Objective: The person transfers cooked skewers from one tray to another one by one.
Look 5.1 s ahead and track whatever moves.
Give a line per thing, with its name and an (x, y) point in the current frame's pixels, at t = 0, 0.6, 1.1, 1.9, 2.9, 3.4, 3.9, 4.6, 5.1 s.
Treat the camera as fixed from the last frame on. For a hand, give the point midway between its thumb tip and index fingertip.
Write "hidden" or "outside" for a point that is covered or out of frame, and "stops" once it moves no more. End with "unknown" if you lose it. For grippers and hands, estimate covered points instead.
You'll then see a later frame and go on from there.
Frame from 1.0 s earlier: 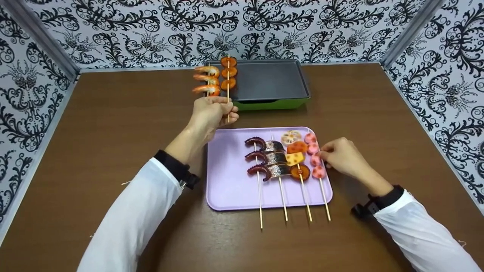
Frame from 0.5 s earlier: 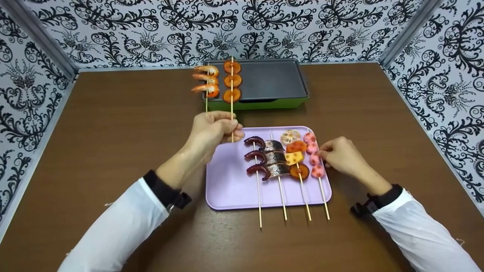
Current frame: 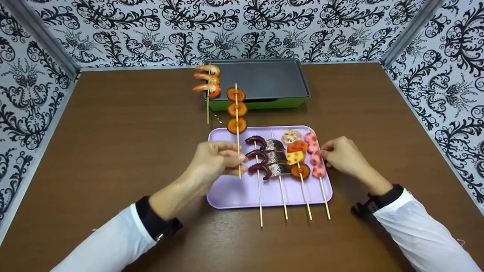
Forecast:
skewer of three round orange-brown slices: (237, 125) (239, 156) (239, 168) (237, 173) stops
left hand: (245, 156) (245, 188) (246, 200) (244, 204) (245, 212) (241, 200) (227, 157) (210, 107) (215, 109)

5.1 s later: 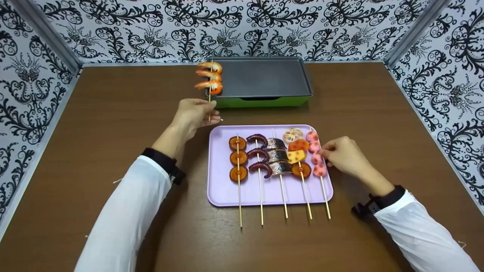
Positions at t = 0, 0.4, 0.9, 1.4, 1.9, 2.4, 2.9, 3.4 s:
shrimp skewer: (212, 86) (212, 86) (212, 84) (218, 108) (216, 133) (219, 156) (216, 166) (218, 170)
left hand: (217, 106) (217, 105) (218, 107) (222, 136) (222, 163) (224, 186) (221, 195) (223, 198)

